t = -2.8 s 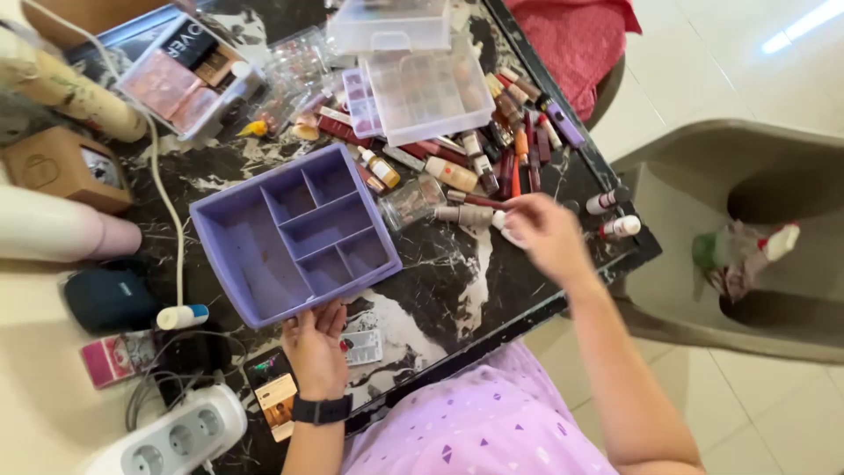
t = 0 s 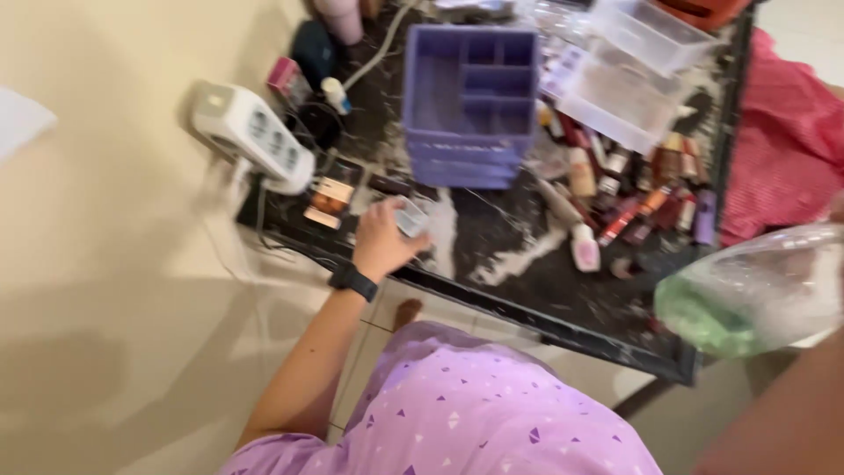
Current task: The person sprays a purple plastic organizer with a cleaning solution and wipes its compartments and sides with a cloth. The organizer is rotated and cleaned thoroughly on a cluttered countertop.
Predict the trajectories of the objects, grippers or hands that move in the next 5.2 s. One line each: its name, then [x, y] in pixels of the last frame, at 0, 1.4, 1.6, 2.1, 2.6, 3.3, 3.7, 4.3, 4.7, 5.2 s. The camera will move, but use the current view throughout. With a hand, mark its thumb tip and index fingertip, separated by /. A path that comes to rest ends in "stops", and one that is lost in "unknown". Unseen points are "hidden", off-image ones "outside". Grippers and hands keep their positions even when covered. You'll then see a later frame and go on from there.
spray bottle with green liquid: [752, 293] [497, 179] [495, 207] [495, 190] [494, 153] [627, 219] [792, 347] [742, 434] [706, 396] [710, 395]
red and white checked cloth: outside outside outside outside outside outside outside outside outside [591, 441]
small clear plastic case: [411, 219] hidden hidden [378, 102] stops
left hand: [426, 237]/[400, 206] [382, 70]/[391, 56] [401, 41]/[409, 33] [414, 57]/[416, 31] [383, 35]/[392, 17] [429, 20]/outside [600, 132]/[624, 109] [689, 260]/[706, 255] [600, 226]/[613, 225] [614, 212]/[627, 212]
right hand: outside/[837, 158] [561, 148]/[557, 145] [535, 178]/[535, 178] [536, 157]/[540, 143] [514, 106]/[508, 113] [680, 213]/[684, 199] [839, 345]/outside [720, 416]/[725, 433] [679, 389]/[683, 397] [634, 439]/[645, 438]

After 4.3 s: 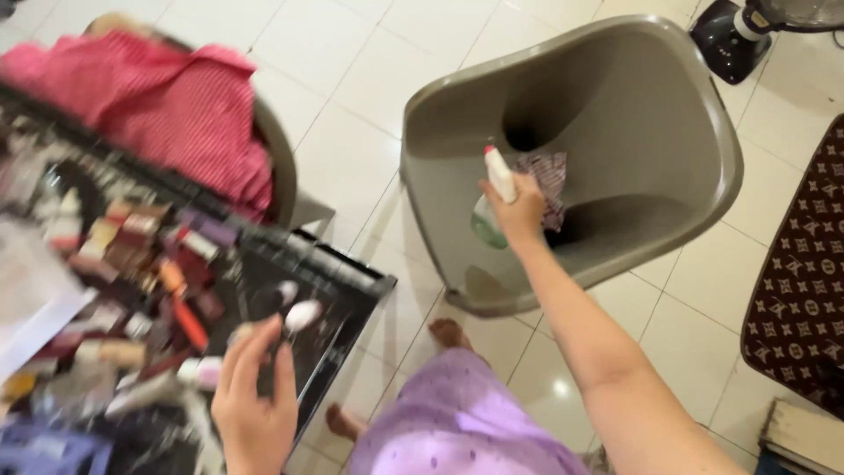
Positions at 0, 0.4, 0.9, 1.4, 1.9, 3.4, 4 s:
purple plastic organizer: [53, 451] [53, 451] [53, 451] [53, 451] [53, 451] [35, 427] [32, 426]
spray bottle with green liquid: [494, 201] [468, 161] [457, 156] stops
red and white checked cloth: [545, 185] [545, 185] [524, 196] [453, 262] [334, 258] outside outside
left hand: [281, 349]/[276, 324] [262, 346]/[262, 325] [245, 326]/[247, 302] unknown
right hand: [483, 183]/[499, 178] [464, 167]/[472, 162] [512, 207]/[511, 191] [465, 251]/[465, 256] [356, 197]/[336, 203] outside outside

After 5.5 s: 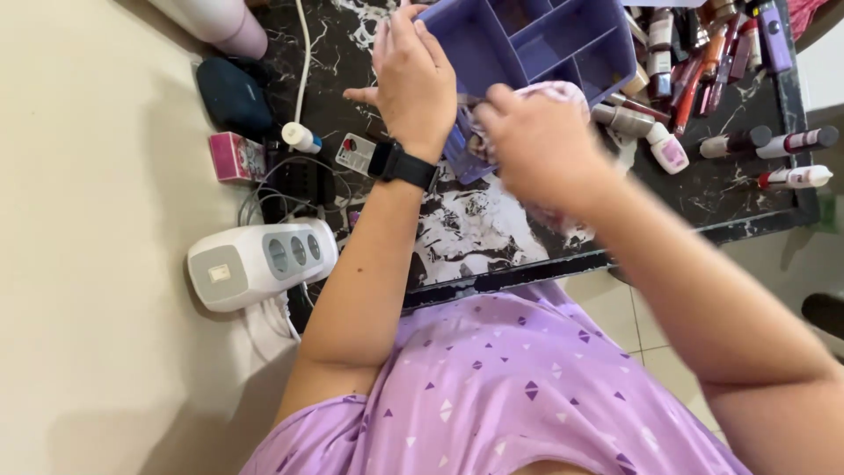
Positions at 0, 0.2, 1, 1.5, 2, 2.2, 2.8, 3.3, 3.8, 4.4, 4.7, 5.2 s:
red and white checked cloth: [527, 132] [525, 199] [576, 173] [595, 166] [644, 80] [623, 85] [631, 120] [607, 78] [687, 167] [644, 77] [659, 131] [604, 70]
left hand: [418, 29]/[426, 15] [417, 27]/[426, 20] [415, 30]/[424, 13] [420, 32]/[430, 19] [579, 162]/[551, 65] [564, 154]/[556, 78] [551, 153]/[554, 76] [565, 145]/[549, 77] [565, 136]/[546, 80] [557, 143]/[542, 75] [560, 145]/[543, 73] [567, 157]/[553, 71]
right hand: [521, 151]/[489, 120] [508, 158]/[494, 151] [574, 145]/[566, 134] [602, 138]/[577, 108] [643, 113]/[651, 72] [595, 156]/[583, 99] [610, 132]/[587, 112] [621, 146]/[603, 85] [664, 141]/[642, 121] [595, 119]/[593, 108] [629, 106]/[617, 76] [597, 64]/[597, 52]

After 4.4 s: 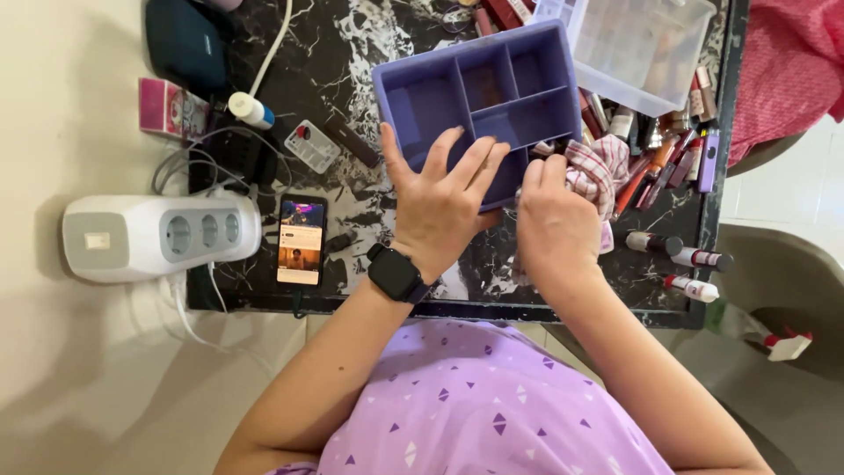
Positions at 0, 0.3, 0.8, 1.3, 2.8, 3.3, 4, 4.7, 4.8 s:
purple plastic organizer: [477, 113] [482, 113] [485, 117] [482, 117] [496, 134] [496, 134] [491, 115] [489, 116] [488, 121]
red and white checked cloth: [591, 172] [587, 231] [557, 159] [552, 191] [616, 254] [641, 285] [585, 145] stops
left hand: [499, 206]/[501, 143] [501, 209]/[504, 140] [505, 221]/[512, 145] [500, 221]/[501, 145] [583, 282]/[615, 236] [582, 287]/[590, 265] [411, 112]/[427, 24] [406, 102]/[422, 23] [407, 105]/[420, 25]
right hand: [540, 193]/[540, 183] [569, 199]/[567, 167] [553, 153]/[556, 139] [537, 147]/[561, 152] [605, 290]/[605, 272] [664, 251]/[681, 222] [500, 161]/[491, 156] [511, 167]/[504, 162] [515, 167]/[506, 166]

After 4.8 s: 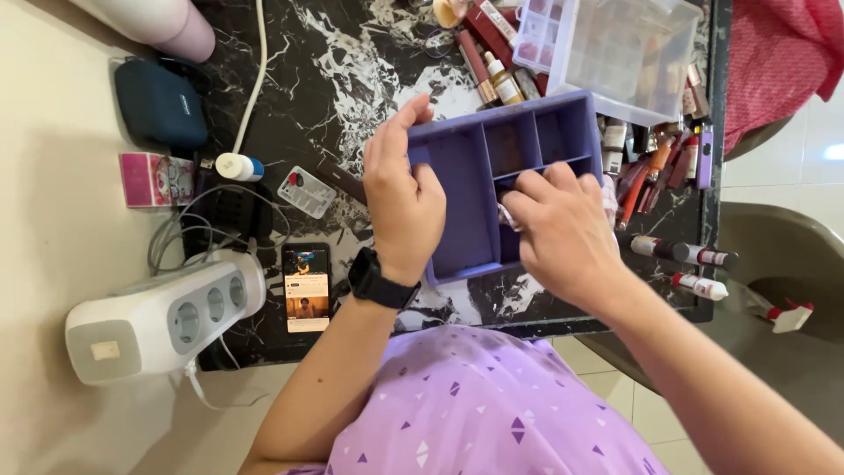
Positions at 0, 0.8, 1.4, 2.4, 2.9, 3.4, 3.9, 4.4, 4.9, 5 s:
red and white checked cloth: [604, 201] [654, 155] [576, 206] [644, 339] [562, 268] [563, 259] [531, 282] [544, 320] [586, 236] [580, 245]
left hand: [413, 171]/[425, 96] [410, 179]/[414, 99] [411, 181]/[409, 94] [400, 187]/[390, 100] [401, 182]/[388, 96] [401, 181]/[384, 95] [401, 179]/[380, 92] [402, 173]/[380, 92] [396, 178]/[373, 99] [397, 178]/[375, 100]
right hand: [527, 221]/[518, 220] [582, 191]/[580, 187] [594, 236]/[576, 185] [642, 298]/[665, 284] [591, 278]/[593, 219] [596, 253]/[584, 227] [571, 261]/[565, 228] [608, 341]/[586, 294] [549, 273]/[555, 277] [566, 265]/[561, 268]

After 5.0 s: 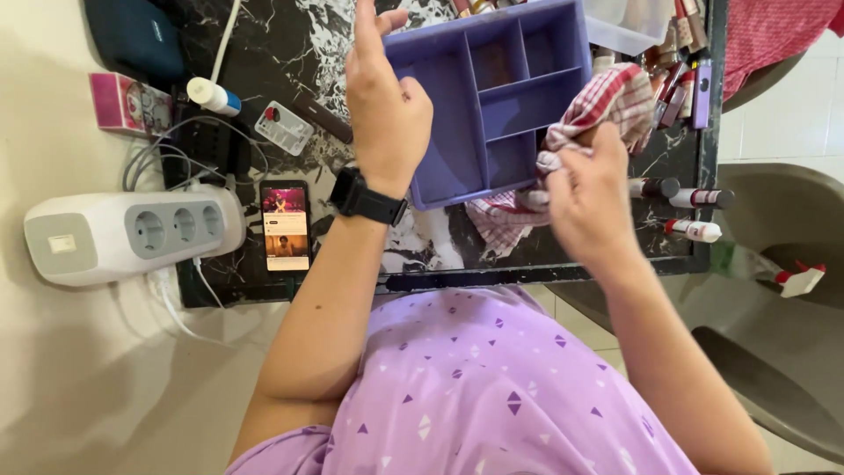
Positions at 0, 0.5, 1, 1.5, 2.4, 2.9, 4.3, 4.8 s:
purple plastic organizer: [487, 103] [487, 98] [490, 94] [485, 91] [482, 90] [486, 98] [521, 94] [506, 86]
red and white checked cloth: [574, 145] [564, 259] [541, 177] [552, 228] [520, 216] [512, 206] [456, 198] [451, 158]
left hand: [390, 88]/outside [386, 90]/outside [389, 89]/outside [388, 89]/outside [382, 91]/outside [396, 70]/outside [386, 31]/[398, 24] [388, 26]/[411, 21]
right hand: [560, 167]/[555, 172] [614, 259]/[619, 252] [473, 198]/[495, 182] [615, 199]/[604, 198] [560, 205]/[542, 182] [524, 191]/[508, 152] [388, 223]/[405, 69] [457, 238]/[455, 191]

